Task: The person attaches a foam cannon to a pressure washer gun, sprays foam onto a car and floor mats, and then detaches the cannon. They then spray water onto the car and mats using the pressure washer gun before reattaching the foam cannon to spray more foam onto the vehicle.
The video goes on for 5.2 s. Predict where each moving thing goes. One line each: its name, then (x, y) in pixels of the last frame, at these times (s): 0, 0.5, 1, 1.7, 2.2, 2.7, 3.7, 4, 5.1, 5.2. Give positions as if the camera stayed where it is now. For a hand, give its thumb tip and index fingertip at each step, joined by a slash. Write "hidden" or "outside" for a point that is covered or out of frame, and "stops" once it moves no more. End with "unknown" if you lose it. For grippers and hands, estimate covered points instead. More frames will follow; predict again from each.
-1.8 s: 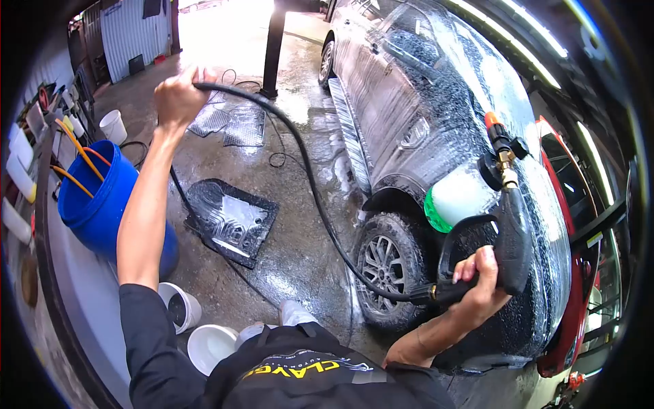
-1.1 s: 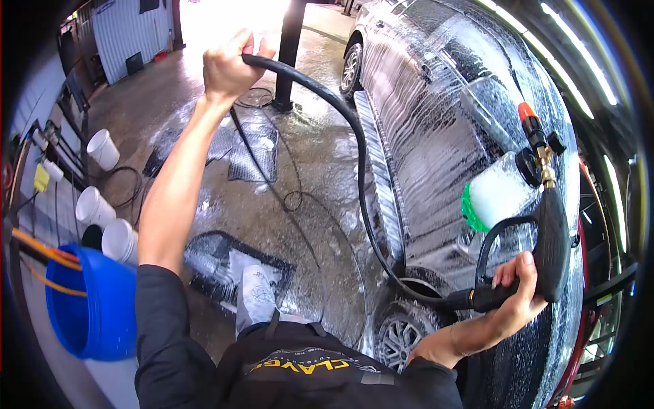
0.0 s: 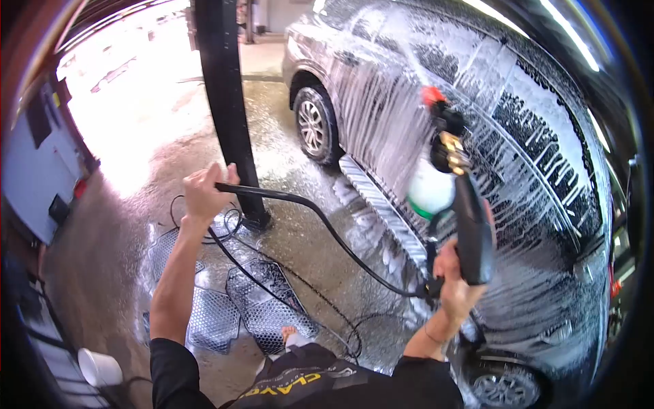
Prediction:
foam cannon with orange nozzle and green-bottomed bottle: (437, 169) (331, 242) (82, 270) (58, 165) (72, 130) (112, 101) (180, 58) (187, 53) (238, 22) (242, 18)
black pressure washer gun: (468, 240) (276, 310) (59, 277) (50, 176) (64, 140) (96, 108) (170, 60) (179, 55) (231, 22) (235, 19)
black pressure hose: (312, 207) (244, 208) (136, 204) (114, 131) (116, 100) (134, 75) (188, 49) (201, 45) (254, 19) (258, 18)
left hand: (230, 171)/(215, 188) (211, 170)/(199, 176) (176, 162)/(167, 165) (146, 121)/(142, 123) (137, 92)/(135, 96) (142, 69)/(139, 72) (188, 47)/(184, 49) (201, 45)/(198, 46) (259, 22)/(258, 23) (265, 23)/(263, 23)
right hand: (450, 248)/(484, 211) (262, 300)/(279, 305) (64, 271)/(63, 279) (54, 175)/(55, 176) (67, 140)/(66, 141) (97, 108)/(97, 111) (170, 61)/(170, 61) (179, 56)/(179, 56) (232, 22)/(232, 23) (236, 19)/(236, 20)

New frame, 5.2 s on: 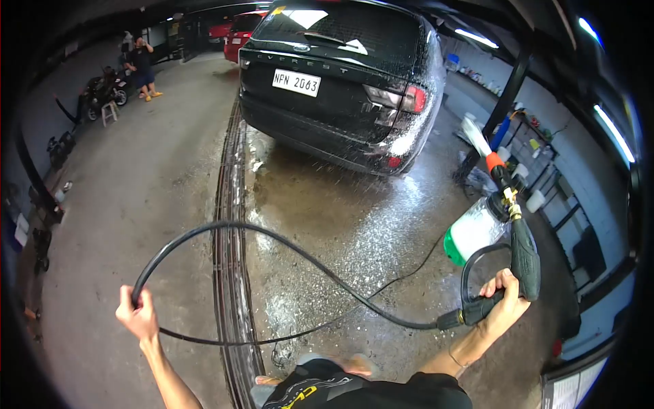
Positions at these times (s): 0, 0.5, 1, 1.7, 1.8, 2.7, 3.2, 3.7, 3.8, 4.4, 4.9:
foam cannon with orange nozzle and green-bottomed bottle: (486, 215) (185, 217) (82, 62) (95, 56) (99, 55) (98, 83) (88, 85) (112, 87) (116, 83) (148, 70) (161, 58)
black pressure washer gun: (519, 268) (181, 243) (52, 74) (77, 61) (82, 58) (86, 84) (76, 92) (101, 90) (106, 88) (142, 73) (151, 61)
black pressure hose: (255, 229) (120, 197) (74, 126) (87, 91) (90, 87) (107, 89) (109, 87) (124, 83) (128, 81) (152, 71) (176, 59)
left hand: (142, 286)/(140, 301) (105, 217)/(104, 228) (78, 170)/(78, 179) (89, 118)/(88, 124) (91, 113)/(90, 119) (117, 98)/(116, 102) (118, 95)/(117, 99) (129, 86)/(127, 89) (131, 84)/(129, 87) (152, 74)/(149, 76) (176, 65)/(174, 67)
right hand: (511, 268)/(508, 272) (178, 241)/(183, 248) (54, 73)/(53, 79) (79, 59)/(79, 61) (83, 56)/(83, 58) (84, 87)/(84, 89) (77, 93)/(77, 96) (101, 91)/(101, 93) (107, 89)/(106, 90) (141, 74)/(142, 73) (152, 62)/(152, 63)

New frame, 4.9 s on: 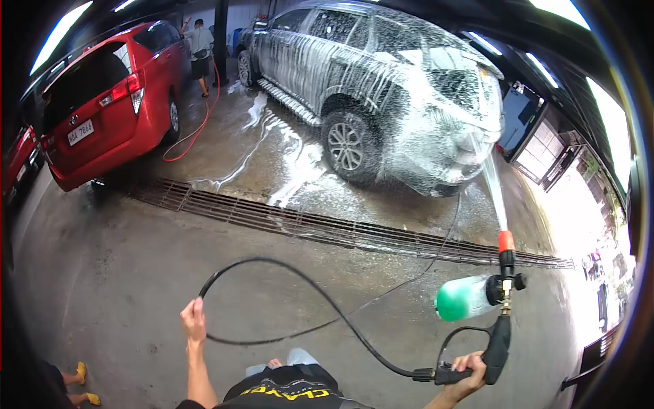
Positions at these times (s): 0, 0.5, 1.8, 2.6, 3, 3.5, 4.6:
foam cannon with orange nozzle and green-bottomed bottle: (480, 292) (335, 130) (418, 248) (539, 288) (560, 256) (560, 222) (553, 181)
black pressure washer gun: (493, 354) (359, 159) (426, 305) (553, 314) (574, 273) (573, 233) (563, 185)
black pressure hose: (298, 273) (218, 173) (331, 224) (496, 264) (532, 253) (544, 230) (546, 193)
left hand: (199, 299)/(199, 316) (173, 220)/(174, 234) (280, 203)/(266, 206) (448, 251)/(436, 252) (497, 255)/(489, 259) (520, 234)/(515, 238) (535, 207)/(533, 210)
right hand: (480, 356)/(474, 358) (350, 165)/(346, 173) (413, 309)/(439, 294) (549, 316)/(547, 317) (573, 277)/(571, 280) (574, 236)/(572, 233) (564, 187)/(562, 186)

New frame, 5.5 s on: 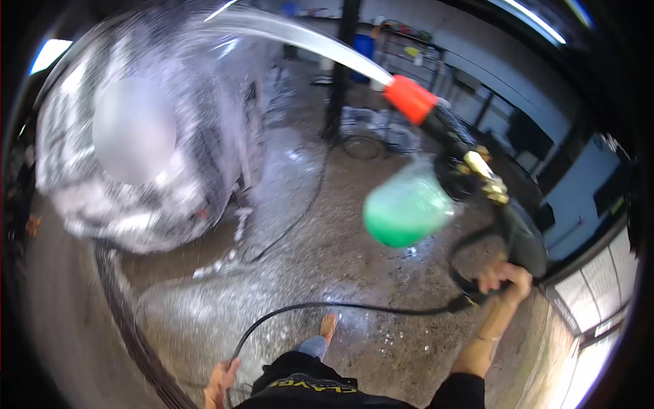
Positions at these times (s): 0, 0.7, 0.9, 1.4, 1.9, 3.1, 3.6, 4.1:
foam cannon with orange nozzle and green-bottomed bottle: (429, 190) (470, 127) (453, 94) (400, 83) (408, 68) (373, 44) (370, 32) hidden
black pressure washer gun: (519, 247) (478, 141) (458, 110) (410, 93) (411, 70) (377, 45) (367, 39) hidden
black pressure hose: (322, 304) (422, 99) (421, 103) (393, 83) (402, 64) (392, 54) (370, 42) hidden
left hand: (237, 360)/(235, 370) (399, 94)/(391, 95) (405, 90)/(401, 89) (404, 83)/(406, 89) (409, 67)/(411, 72) (375, 42)/(375, 45) (365, 37)/(365, 39) unknown
right hand: (505, 275)/(495, 251) (474, 142)/(482, 139) (452, 113)/(461, 107) (424, 96)/(421, 89) (410, 64)/(408, 66) (378, 38)/(376, 39) (370, 29)/(369, 31) unknown

